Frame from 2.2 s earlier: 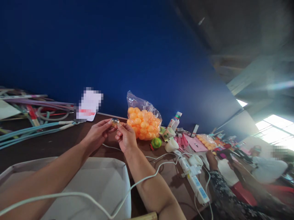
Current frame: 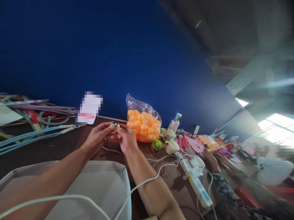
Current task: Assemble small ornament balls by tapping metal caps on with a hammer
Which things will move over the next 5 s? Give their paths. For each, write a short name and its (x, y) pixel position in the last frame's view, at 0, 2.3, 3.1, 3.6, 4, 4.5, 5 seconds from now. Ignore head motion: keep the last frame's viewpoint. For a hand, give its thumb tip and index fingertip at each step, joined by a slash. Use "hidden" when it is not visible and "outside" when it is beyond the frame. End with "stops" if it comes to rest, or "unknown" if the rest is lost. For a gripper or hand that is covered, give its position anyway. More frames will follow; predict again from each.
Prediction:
shiny gold ornament ball: (115, 126) (111, 124) (109, 124) (108, 123) (109, 123) (109, 125) (110, 126)
wooden-handled hammer: (152, 219) hidden hidden (119, 175) (125, 163) (122, 164) (122, 165)
left hand: (115, 126)/(115, 124) (109, 122)/(112, 123) (104, 122)/(108, 121) (105, 122)/(107, 121) (105, 123)/(107, 122) (107, 123)/(110, 123) (108, 124)/(110, 123)
right hand: (116, 126)/(119, 125) (101, 140)/(103, 142) unknown

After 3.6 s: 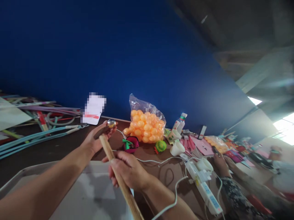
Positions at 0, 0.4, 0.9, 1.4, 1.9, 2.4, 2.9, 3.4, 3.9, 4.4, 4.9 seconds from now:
wooden-handled hammer: (120, 180) (127, 166) (124, 167) stops
right hand: (109, 160)/(102, 164) (125, 142)/(118, 141) (120, 144)/(114, 144) stops

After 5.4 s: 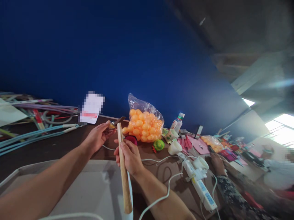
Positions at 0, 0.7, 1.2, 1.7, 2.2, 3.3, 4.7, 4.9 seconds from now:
wooden-handled hammer: (123, 166) (110, 184) outside (144, 213) stops
left hand: (109, 123)/(111, 124) (103, 121)/(108, 121) (104, 121)/(109, 121) (105, 121)/(110, 122) (106, 122)/(110, 122) stops
right hand: (121, 141)/(115, 142) (97, 186)/(90, 185) outside (105, 196)/(107, 185) (129, 142)/(128, 145) (131, 145)/(129, 144) (130, 141)/(129, 142) (130, 140)/(127, 141)

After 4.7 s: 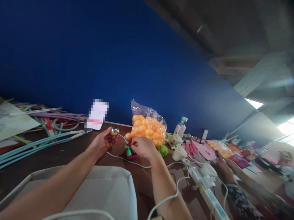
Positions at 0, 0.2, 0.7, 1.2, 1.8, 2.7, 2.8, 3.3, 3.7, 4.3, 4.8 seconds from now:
shiny gold ornament ball: (114, 131) (114, 131) (115, 131) (115, 131) (116, 132) (116, 131) (116, 131) (117, 131) (119, 131) (121, 132) (122, 133)
left hand: (112, 129)/(116, 130) (111, 129)/(115, 130) (111, 129)/(115, 130) (112, 129)/(117, 129) (113, 129)/(116, 130) (113, 129)/(116, 130) (113, 130)/(116, 130) (114, 130)/(118, 130) (117, 130)/(120, 129) (118, 133)/(121, 129) (120, 133)/(123, 130)
right hand: (133, 146)/(132, 147) (133, 146)/(131, 147) (129, 141)/(127, 139) (124, 137)/(121, 136) (127, 135)/(124, 133) (130, 133)/(127, 130) (130, 133)/(128, 129) (128, 133)/(130, 132) (124, 135)/(125, 134) (123, 135)/(125, 135) (125, 135)/(128, 135)

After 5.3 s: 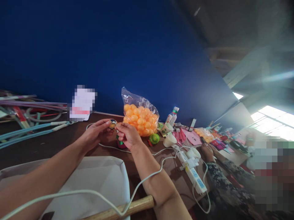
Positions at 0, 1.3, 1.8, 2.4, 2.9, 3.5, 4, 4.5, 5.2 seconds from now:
shiny gold ornament ball: (113, 124) (112, 122) hidden hidden (97, 118) (112, 122) (114, 122) stops
left hand: (111, 124)/(113, 121) (111, 122)/(111, 120) (101, 118)/(81, 107) (106, 118)/(82, 108) (103, 117)/(82, 107) (111, 120)/(111, 121) (111, 123)/(114, 120) (111, 122)/(114, 120) (113, 123)/(114, 121)

